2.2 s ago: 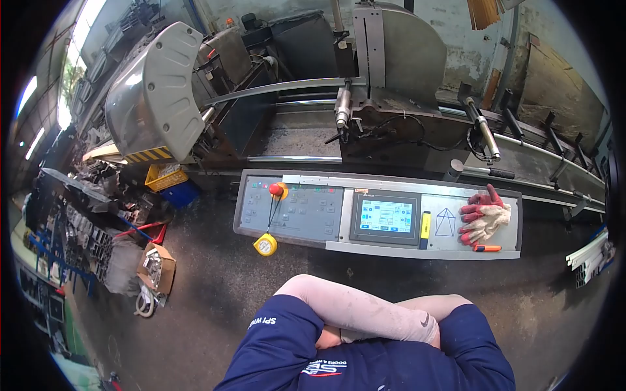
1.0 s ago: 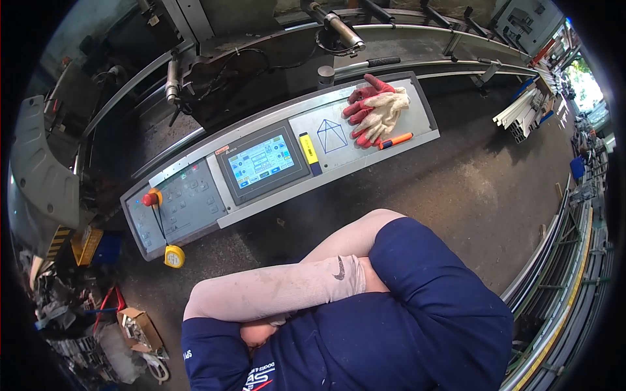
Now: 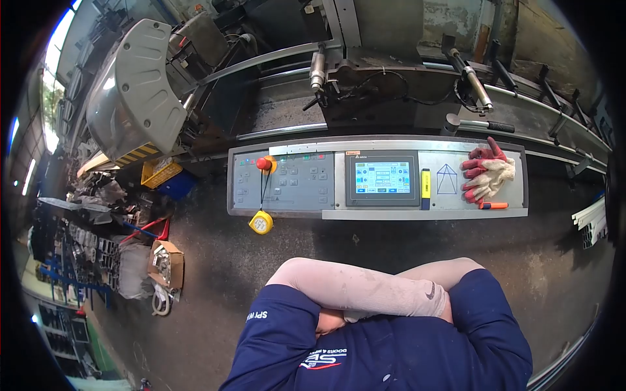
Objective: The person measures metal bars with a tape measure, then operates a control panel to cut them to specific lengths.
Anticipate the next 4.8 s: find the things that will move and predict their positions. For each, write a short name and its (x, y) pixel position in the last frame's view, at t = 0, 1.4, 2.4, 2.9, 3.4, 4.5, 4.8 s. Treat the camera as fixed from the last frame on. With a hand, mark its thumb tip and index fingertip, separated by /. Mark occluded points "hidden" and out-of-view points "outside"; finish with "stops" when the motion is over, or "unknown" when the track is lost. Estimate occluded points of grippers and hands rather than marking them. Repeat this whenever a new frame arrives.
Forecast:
right hand: (285, 324)/(275, 320) (320, 334)/(308, 332) (324, 336)/(307, 334) (325, 338)/(310, 336) (324, 340)/(310, 338) (304, 331)/(293, 330) (301, 336)/(291, 334)

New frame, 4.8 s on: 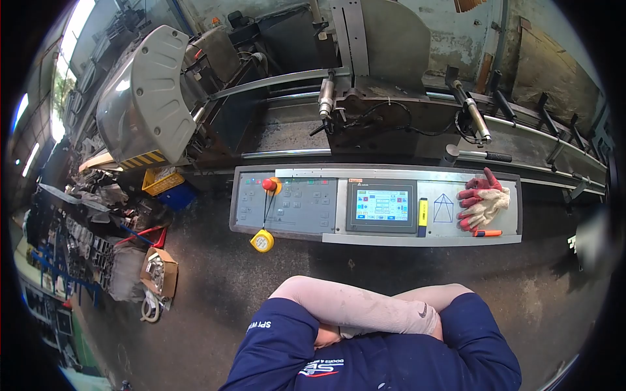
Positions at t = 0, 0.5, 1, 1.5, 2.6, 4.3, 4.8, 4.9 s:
right hand: (294, 352)/(284, 351) (293, 357)/(283, 355) (291, 361)/(282, 359) (290, 366)/(282, 364) (290, 376)/(283, 374) unknown

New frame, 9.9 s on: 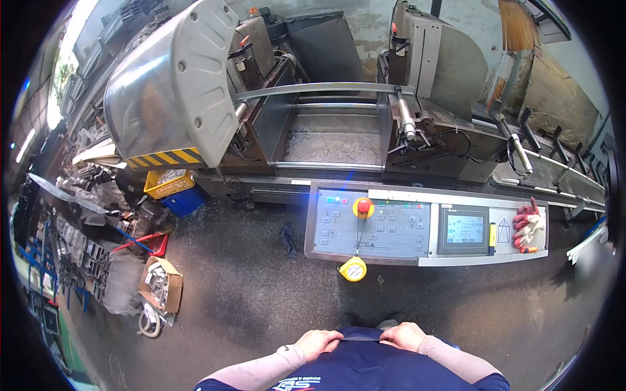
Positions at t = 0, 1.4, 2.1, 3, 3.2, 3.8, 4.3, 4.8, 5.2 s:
left hand: (336, 343)/(339, 336) (320, 370)/(334, 336) unknown
right hand: (381, 345)/(384, 340) (402, 360)/(393, 337) (402, 362)/(393, 337) (457, 339)/(443, 316) (467, 331)/(450, 311) (476, 323)/(456, 306) (477, 324)/(458, 305) stops

